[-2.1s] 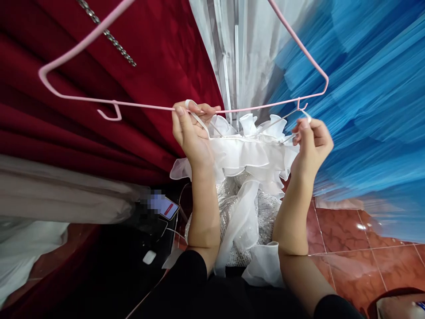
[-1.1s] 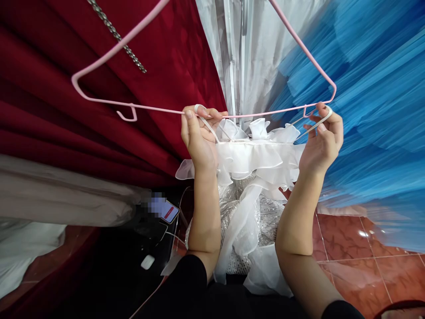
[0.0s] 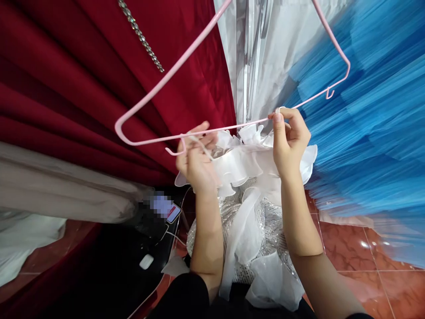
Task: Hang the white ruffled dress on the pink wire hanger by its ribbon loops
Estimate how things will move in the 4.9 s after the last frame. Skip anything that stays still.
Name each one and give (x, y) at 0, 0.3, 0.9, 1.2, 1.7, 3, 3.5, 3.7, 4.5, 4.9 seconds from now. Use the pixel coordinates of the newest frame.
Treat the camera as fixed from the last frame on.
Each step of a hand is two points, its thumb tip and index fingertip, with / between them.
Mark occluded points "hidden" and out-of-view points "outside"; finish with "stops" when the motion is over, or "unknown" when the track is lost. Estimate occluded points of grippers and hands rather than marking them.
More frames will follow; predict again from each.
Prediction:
pink wire hanger: (249, 123) (253, 120) (254, 121) (254, 119) (256, 118) (242, 122) (246, 127) (253, 120) stops
left hand: (201, 141)/(202, 129) (157, 148)/(147, 135) (182, 139)/(178, 138) (197, 150)/(195, 148) (215, 115)/(225, 121) (202, 112)/(212, 121) (207, 122)/(221, 123) (187, 149)/(199, 140) (175, 144)/(181, 149) (110, 162)/(124, 127)
right hand: (279, 116)/(270, 120) (272, 117)/(266, 121) (270, 120)/(265, 124) (266, 124)/(262, 127) (285, 128)/(276, 118) (325, 126)/(346, 116) (259, 132)/(252, 126) (264, 127)/(257, 122) (260, 121)/(260, 119) (259, 123)/(257, 120)

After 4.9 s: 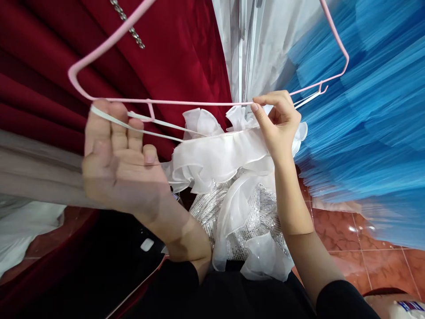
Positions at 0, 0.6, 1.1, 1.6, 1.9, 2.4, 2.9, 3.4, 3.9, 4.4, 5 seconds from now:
pink wire hanger: (247, 104) (250, 103) (253, 106) (249, 104) (248, 105) (241, 103) (239, 96) (237, 101) (236, 104) (234, 104) (242, 101)
white ruffled sequin dress: (240, 184) (240, 186) (243, 186) (243, 185) (241, 186) (243, 188) (245, 183) (250, 183) (249, 183) (247, 182) (245, 185)
left hand: (98, 137)/(110, 100) (148, 135)/(134, 124) (150, 127)/(139, 118) (152, 136)/(134, 139) (133, 122)/(118, 112) (209, 113)/(213, 99) (205, 81)/(224, 92) (198, 83)/(218, 96) (201, 84)/(218, 98) (199, 85)/(217, 98) (212, 88)/(229, 99)
right hand: (255, 103)/(253, 101) (259, 102)/(258, 102) (264, 103)/(261, 104) (257, 104)/(255, 104) (257, 104)/(257, 104) (251, 103)/(249, 101) (300, 122)/(301, 112) (342, 106)/(336, 104) (321, 117)/(320, 114) (341, 104)/(332, 108) (268, 100)/(262, 98)

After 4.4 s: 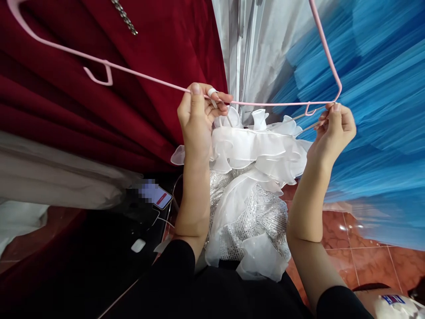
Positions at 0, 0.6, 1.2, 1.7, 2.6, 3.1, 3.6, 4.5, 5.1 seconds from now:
pink wire hanger: (231, 103) (239, 100) (240, 97) (240, 99) (241, 104) (232, 103) (236, 99) (238, 99) (241, 100)
white ruffled sequin dress: (243, 183) (240, 186) (235, 188) (236, 189) (242, 186) (239, 185) (240, 187) (229, 184) (232, 184)
left hand: (195, 81)/(213, 96) (208, 86)/(226, 97) (130, 121)/(113, 104) (148, 126)/(137, 117) (210, 95)/(210, 99) (202, 95)/(203, 98) (204, 99)/(209, 94) (92, 134)/(107, 98) (147, 148)/(99, 93)
right hand: (336, 107)/(328, 110) (265, 100)/(259, 97) (272, 95)/(265, 93) (269, 99)/(263, 98) (338, 123)/(346, 110) (339, 111)/(344, 110) (252, 111)/(250, 97) (266, 105)/(260, 104) (263, 101)/(262, 104)

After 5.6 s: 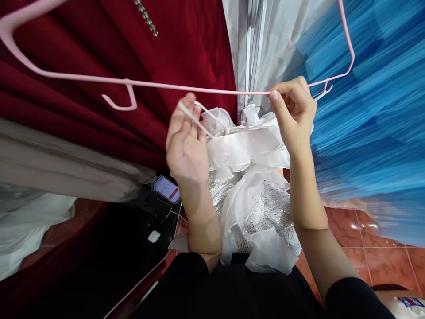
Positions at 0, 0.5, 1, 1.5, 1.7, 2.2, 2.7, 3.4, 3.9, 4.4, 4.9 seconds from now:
pink wire hanger: (248, 93) (248, 93) (252, 94) (250, 97) (250, 97) (251, 94) (258, 93) (253, 94) (253, 95) (256, 95) (256, 95)
white ruffled sequin dress: (247, 181) (252, 179) (257, 179) (258, 179) (258, 180) (258, 177) (256, 178) (244, 182) (246, 181) (247, 181) (252, 182)
left hand: (186, 122)/(190, 97) (213, 79)/(235, 87) (218, 82)/(236, 90) (214, 84)/(232, 92) (211, 84)/(229, 92) (215, 82)/(233, 89) (225, 85)/(244, 89) (154, 121)/(137, 103) (163, 110)/(158, 103) (172, 127)/(169, 119) (221, 94)/(238, 87)
right hand: (270, 96)/(269, 98) (283, 108)/(281, 95) (324, 115)/(319, 116) (356, 109)/(356, 98) (350, 106)/(364, 90) (342, 126)/(375, 100) (277, 100)/(285, 93) (280, 84)/(291, 95) (278, 82)/(291, 99) (280, 86)/(284, 101) (279, 90)/(278, 100)

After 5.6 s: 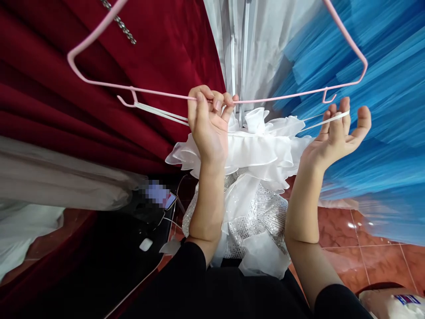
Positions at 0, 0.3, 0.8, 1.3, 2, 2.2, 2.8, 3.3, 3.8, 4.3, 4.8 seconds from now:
pink wire hanger: (238, 102) (233, 104) (229, 103) (232, 98) (231, 99) (232, 98) (234, 98) (232, 101) (224, 97) (229, 97) (222, 101)
white ruffled sequin dress: (243, 181) (243, 181) (239, 183) (237, 183) (228, 182) (227, 181) (231, 179) (233, 182) (234, 184) (240, 180) (239, 181)
left hand: (200, 90)/(211, 99) (195, 91)/(204, 98) (194, 88)/(204, 97) (148, 134)/(122, 122) (98, 112)/(102, 99) (91, 112)/(95, 106) (110, 124)/(107, 121) (125, 122)/(116, 111) (198, 101)/(210, 90) (185, 85)/(206, 94) (180, 86)/(202, 96)
right hand: (340, 117)/(359, 108) (322, 104)/(343, 95) (294, 112)/(305, 83) (249, 113)/(243, 96) (251, 108)/(248, 96) (252, 104)/(249, 96) (254, 100)/(251, 101) (256, 100)/(251, 104) (242, 101)/(237, 97) (293, 120)/(306, 108) (312, 112)/(304, 117)

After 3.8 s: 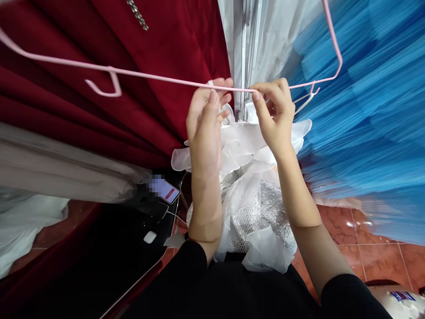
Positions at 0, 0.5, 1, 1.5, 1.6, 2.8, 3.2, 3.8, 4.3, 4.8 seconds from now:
pink wire hanger: (238, 90) (243, 89) (236, 93) (236, 92) (238, 93) (242, 90) (246, 84) (243, 76) (247, 83) (241, 85)
left hand: (213, 92)/(225, 81) (199, 75)/(220, 86) (194, 76)/(216, 88) (198, 79)/(218, 88) (201, 80)/(219, 90) (116, 94)/(116, 90) (100, 26)/(106, 11) (42, 40)/(97, 46) (63, 40)/(106, 54) (54, 35)/(99, 50)
right hand: (256, 94)/(250, 90) (307, 116)/(321, 103) (327, 107)/(318, 113) (331, 121)/(323, 112) (292, 102)/(284, 89) (297, 81)/(288, 94) (298, 77)/(288, 91) unknown

